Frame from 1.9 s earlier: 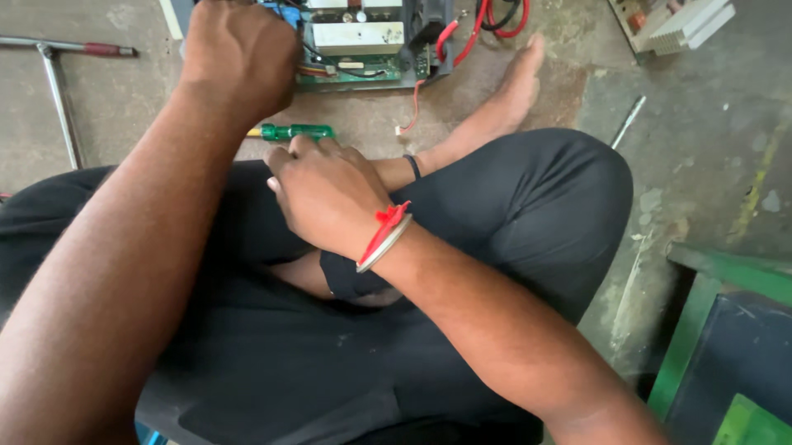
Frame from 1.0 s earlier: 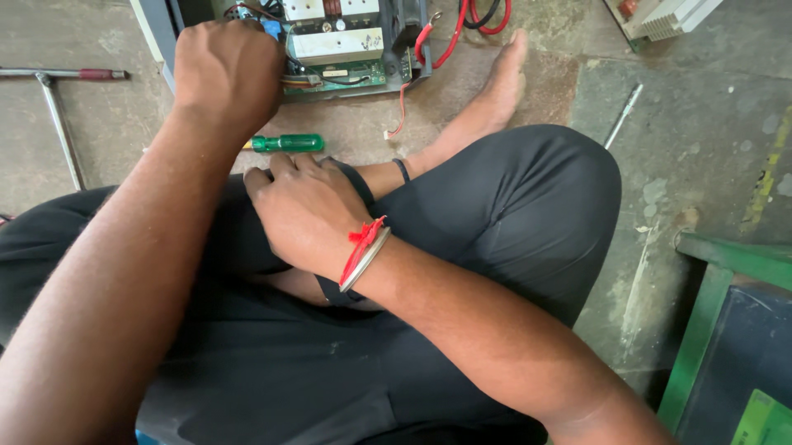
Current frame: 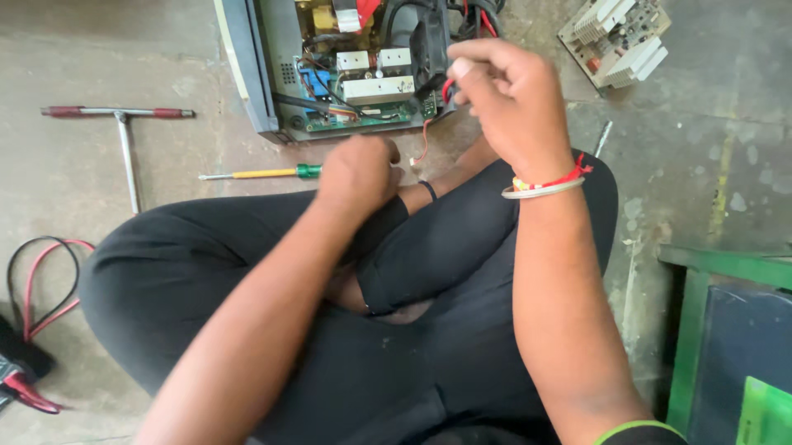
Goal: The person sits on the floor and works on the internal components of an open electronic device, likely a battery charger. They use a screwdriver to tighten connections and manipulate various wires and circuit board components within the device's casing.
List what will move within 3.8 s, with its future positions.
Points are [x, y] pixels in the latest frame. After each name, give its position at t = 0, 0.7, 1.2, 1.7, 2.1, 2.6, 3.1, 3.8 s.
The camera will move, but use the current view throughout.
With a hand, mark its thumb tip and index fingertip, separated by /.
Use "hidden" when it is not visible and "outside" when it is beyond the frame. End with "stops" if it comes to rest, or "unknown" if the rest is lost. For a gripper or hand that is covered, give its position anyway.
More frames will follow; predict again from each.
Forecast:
left hand: [397, 173]/[393, 163] [402, 135]/[401, 140] [402, 126]/[403, 126] [398, 125]/[393, 134] [388, 126]/[388, 131] [387, 134]/[383, 142] [392, 128]/[390, 134] [391, 128]/[392, 130]
right hand: [460, 70]/[453, 53] [481, 68]/[476, 54] [466, 80]/[461, 63] [464, 84]/[459, 64] [461, 82]/[458, 62] [470, 84]/[468, 63] [482, 84]/[484, 63] [480, 87]/[480, 64]

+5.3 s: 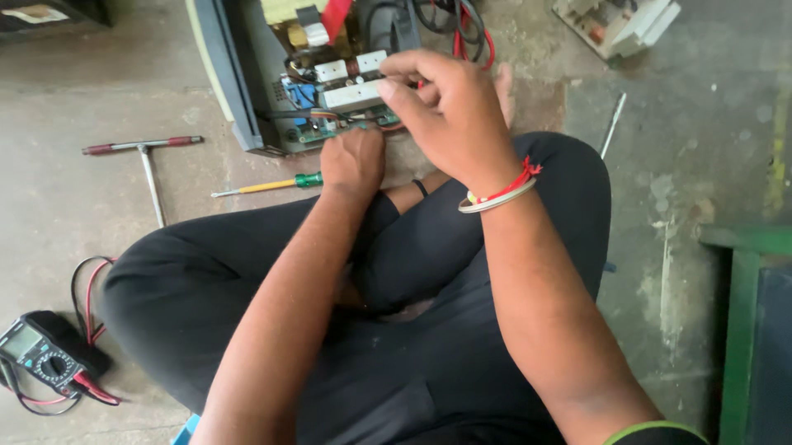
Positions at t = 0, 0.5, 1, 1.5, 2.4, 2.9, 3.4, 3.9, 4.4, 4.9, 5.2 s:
yellow, red and black wire bundle: hidden outside outside outside outside outside [278, 55] [277, 57] [260, 28] [269, 30] [271, 33]
left hand: [373, 144]/[373, 144] [368, 150]/[375, 128] [314, 104]/[299, 103] [247, 47]/[252, 42] [232, 19]/[222, 1] [215, 0]/outside [229, 59]/[245, 43] [250, 55]/[251, 42] [271, 65]/[271, 66] [281, 61]/[284, 68] [284, 61]/[289, 67]
right hand: [386, 91]/[386, 73] [396, 85]/[396, 68] [382, 88]/[382, 68] [275, 226]/[255, 215] outside outside [290, 42]/[276, 24] [299, 48]/[279, 29] [328, 55]/[317, 38] [314, 95]/[293, 65] [318, 105]/[299, 65]

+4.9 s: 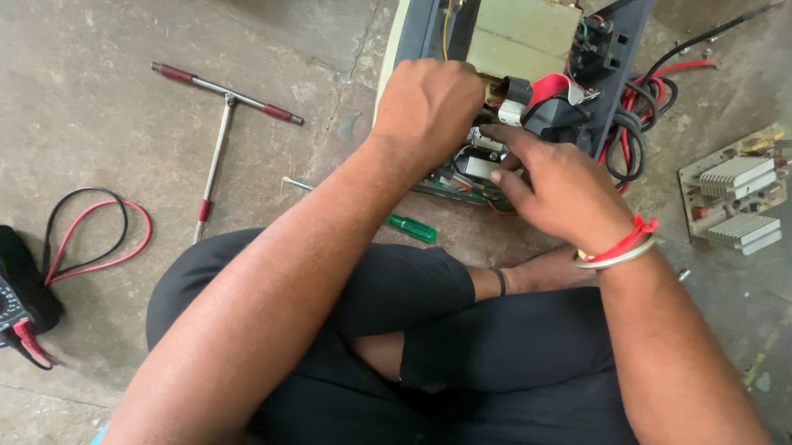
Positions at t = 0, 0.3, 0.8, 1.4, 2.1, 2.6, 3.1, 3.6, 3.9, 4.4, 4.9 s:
yellow, red and black wire bundle: [447, 52] [443, 54] [442, 53] [438, 40] [444, 18] outside outside outside outside stops
left hand: [459, 103]/[455, 109] [463, 105]/[460, 112] [464, 101]/[461, 109] [433, 111]/[442, 109] [442, 96]/[451, 96] [447, 93]/[448, 90] [455, 110]/[451, 109] [454, 102]/[448, 74] [454, 103]/[447, 75] [457, 108]/[450, 79] [456, 108]/[448, 84]
right hand: [497, 173]/[487, 126] [483, 175]/[481, 122] [485, 173]/[496, 129] [444, 274]/[456, 192] [461, 305]/[461, 238] [465, 250]/[470, 191] [473, 210]/[477, 181] [483, 190]/[494, 122] [482, 182]/[493, 116] [487, 173]/[488, 119] [483, 169]/[487, 119]

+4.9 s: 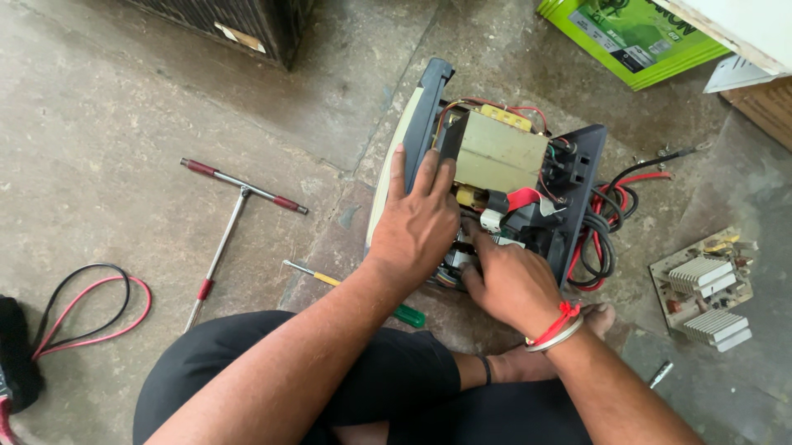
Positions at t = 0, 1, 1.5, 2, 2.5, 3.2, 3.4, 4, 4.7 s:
yellow, red and black wire bundle: [437, 136] [432, 148] [431, 143] [433, 146] [439, 141] [436, 138] [436, 133] [447, 114] [442, 169]
left hand: [445, 215]/[439, 193] [447, 218]/[441, 211] [444, 214]/[439, 206] [446, 211]/[440, 207] [448, 211]/[443, 205] [444, 208]/[440, 203] [443, 203]/[441, 199] [425, 193]/[427, 183] [420, 194]/[422, 184]
right hand: [467, 267]/[471, 222] [465, 262]/[468, 218] [464, 258]/[462, 214] [453, 265]/[460, 235] [458, 266]/[469, 255] [453, 277]/[462, 261] [453, 272]/[457, 241] [437, 298]/[434, 265] [434, 318]/[434, 272]

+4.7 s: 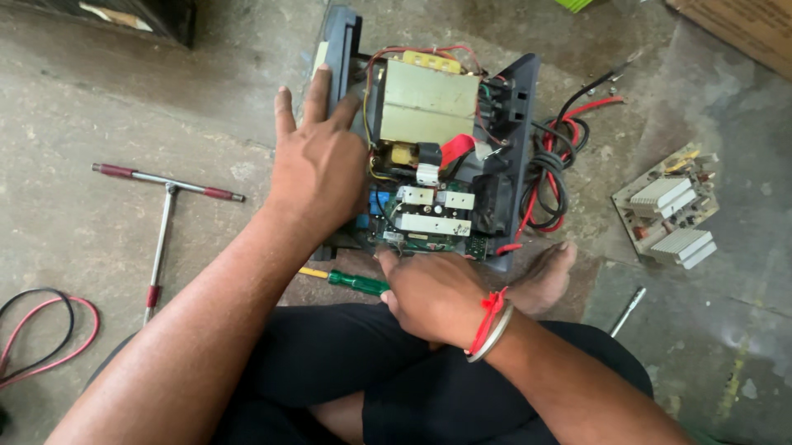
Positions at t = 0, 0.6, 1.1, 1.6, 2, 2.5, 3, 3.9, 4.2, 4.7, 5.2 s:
yellow, red and black wire bundle: [369, 138] [353, 102] [346, 88] [348, 94] [356, 98] [359, 101] [360, 121] [359, 131] stops
left hand: [350, 169]/[352, 158] [343, 162]/[352, 152] [349, 164]/[353, 160] [351, 161]/[359, 159] [344, 154]/[358, 147] [347, 153]/[355, 154] [349, 159]/[353, 142] [343, 160]/[345, 162] [349, 152]/[347, 158] [359, 158]/[361, 108] [372, 164]/[365, 153]
right hand: [390, 296]/[384, 248] [382, 311]/[375, 254] [377, 311]/[371, 251] [377, 314]/[371, 251] [380, 316]/[376, 251] [381, 316]/[378, 252] [380, 315]/[378, 252] [379, 315]/[382, 253] [375, 313]/[381, 259] [371, 308]/[380, 263] [369, 298]/[383, 268]

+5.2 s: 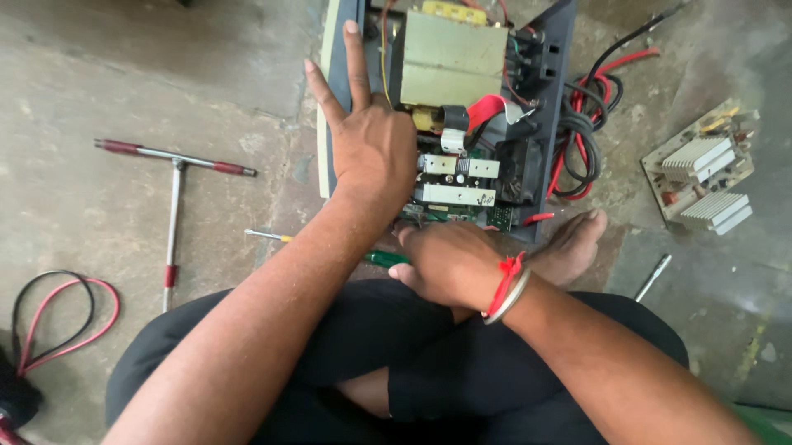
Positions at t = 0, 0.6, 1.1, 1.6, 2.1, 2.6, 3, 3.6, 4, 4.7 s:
yellow, red and black wire bundle: [387, 94] [382, 98] [379, 114] [379, 114] [378, 110] [373, 109] [372, 112] [377, 112] [369, 106] [364, 112]
left hand: [396, 132]/[388, 120] [378, 147]/[373, 149] [366, 156]/[355, 165] [367, 164]/[351, 175] [380, 170]/[374, 173] [361, 171]/[363, 173] [366, 165]/[360, 170] [367, 151]/[356, 157] [361, 150]/[350, 157] [358, 153]/[344, 162]
right hand: [396, 274]/[410, 243] [395, 278]/[409, 237] [393, 284]/[408, 248] [393, 285]/[408, 251] [385, 289]/[395, 244] [381, 289]/[385, 237] [381, 292]/[384, 240] [379, 291]/[380, 245] [376, 285]/[374, 241] [373, 290]/[373, 246]

